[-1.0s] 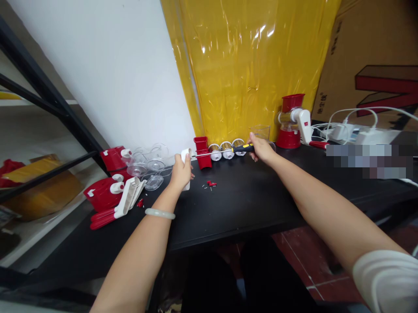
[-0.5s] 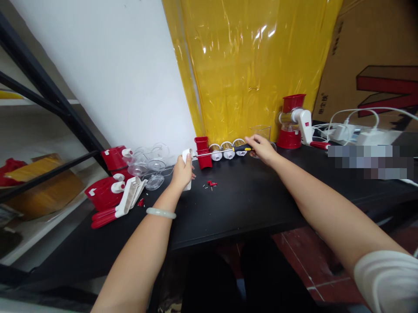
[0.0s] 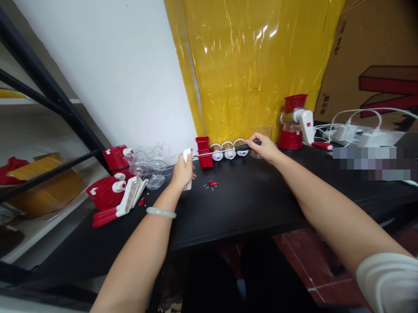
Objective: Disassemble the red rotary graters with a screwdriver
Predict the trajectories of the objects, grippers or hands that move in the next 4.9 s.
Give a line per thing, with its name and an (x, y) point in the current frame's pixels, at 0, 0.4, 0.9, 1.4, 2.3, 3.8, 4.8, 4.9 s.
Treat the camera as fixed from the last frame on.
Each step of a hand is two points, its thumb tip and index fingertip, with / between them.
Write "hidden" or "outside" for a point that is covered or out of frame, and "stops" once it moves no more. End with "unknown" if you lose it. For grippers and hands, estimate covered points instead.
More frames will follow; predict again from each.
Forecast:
right hand: (244, 141)/(251, 145) (250, 132)/(252, 146) (246, 138)/(252, 143) (248, 136)/(252, 151) (247, 136)/(254, 143) (253, 132)/(254, 142) (247, 139)/(253, 137) (249, 136)/(253, 138)

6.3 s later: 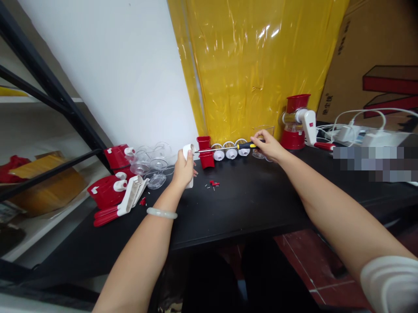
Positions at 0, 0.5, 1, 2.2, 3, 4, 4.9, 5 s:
right hand: (247, 138)/(254, 139) (254, 134)/(257, 131) (251, 135)/(257, 136) (256, 134)/(260, 132) (258, 127)/(260, 136) (257, 133)/(262, 132) (258, 126)/(261, 134) (257, 130)/(263, 132)

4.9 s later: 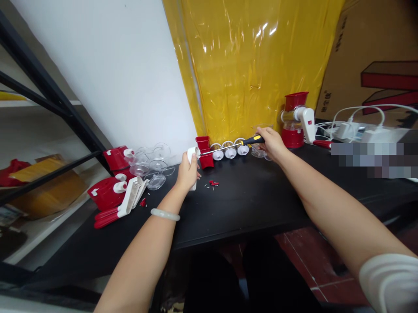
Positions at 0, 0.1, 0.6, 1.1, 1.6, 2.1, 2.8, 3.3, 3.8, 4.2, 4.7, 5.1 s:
right hand: (256, 125)/(260, 133) (255, 129)/(261, 131) (258, 125)/(262, 132) (265, 120)/(264, 132) (260, 125)/(261, 133) (257, 127)/(258, 135) (257, 131)/(261, 131) stops

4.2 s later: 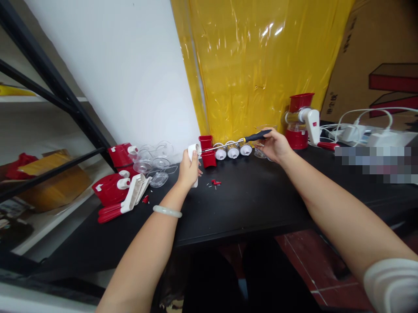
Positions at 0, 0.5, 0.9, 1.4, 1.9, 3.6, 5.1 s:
white crank handle with red grip: (193, 163) (194, 164) (193, 164) (193, 164) (193, 164) (204, 167) (195, 158)
black and yellow screwdriver: (238, 142) (238, 142) (238, 142) (238, 142) (238, 143) (243, 155) (230, 149)
left hand: (195, 150)/(196, 153) (196, 150)/(196, 153) (196, 150)/(196, 153) (196, 151)/(197, 153) (195, 150)/(196, 153) (211, 177)/(212, 163) (203, 158)/(191, 151)

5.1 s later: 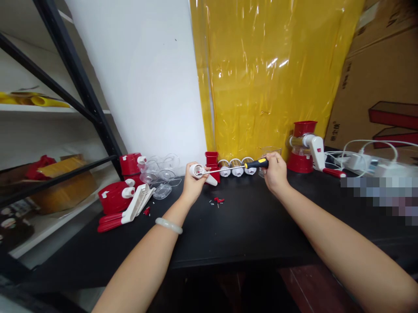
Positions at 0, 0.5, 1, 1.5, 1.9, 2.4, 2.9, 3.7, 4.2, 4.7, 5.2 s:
white crank handle with red grip: (202, 173) (200, 173) (199, 173) (195, 173) (191, 172) (196, 180) (196, 185) (196, 193) (199, 194) (194, 196) (195, 193)
left hand: (209, 173)/(199, 166) (208, 172)/(196, 166) (207, 171)/(194, 166) (203, 170)/(192, 166) (197, 170)/(188, 165) (199, 176)/(195, 166) (201, 179)/(199, 171) (202, 186)/(202, 178) (205, 185)/(202, 179) (203, 188)/(203, 184) (203, 184)/(202, 178)

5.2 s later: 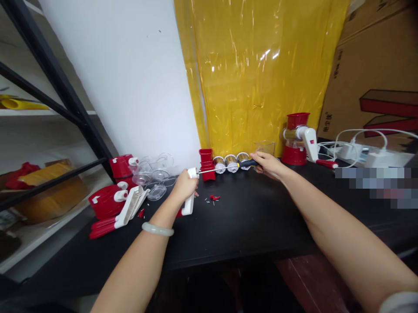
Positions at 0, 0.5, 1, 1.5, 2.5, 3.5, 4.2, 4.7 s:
white crank handle with red grip: (190, 192) (190, 185) (183, 173) (182, 173) (189, 187) (194, 190) (190, 189) (190, 193)
left hand: (198, 182)/(196, 177) (195, 178)/(192, 170) (193, 166)/(179, 165) (187, 173)/(180, 163) (194, 179)/(192, 171) (200, 185)/(198, 177) (196, 182)/(194, 176) (199, 183)/(197, 179)
right hand: (248, 153)/(257, 161) (252, 147)/(254, 161) (259, 144)/(261, 154) (251, 150)/(256, 153) (249, 154)/(254, 169) (255, 154)/(259, 167) (248, 156)/(253, 171) (254, 152)/(255, 153)

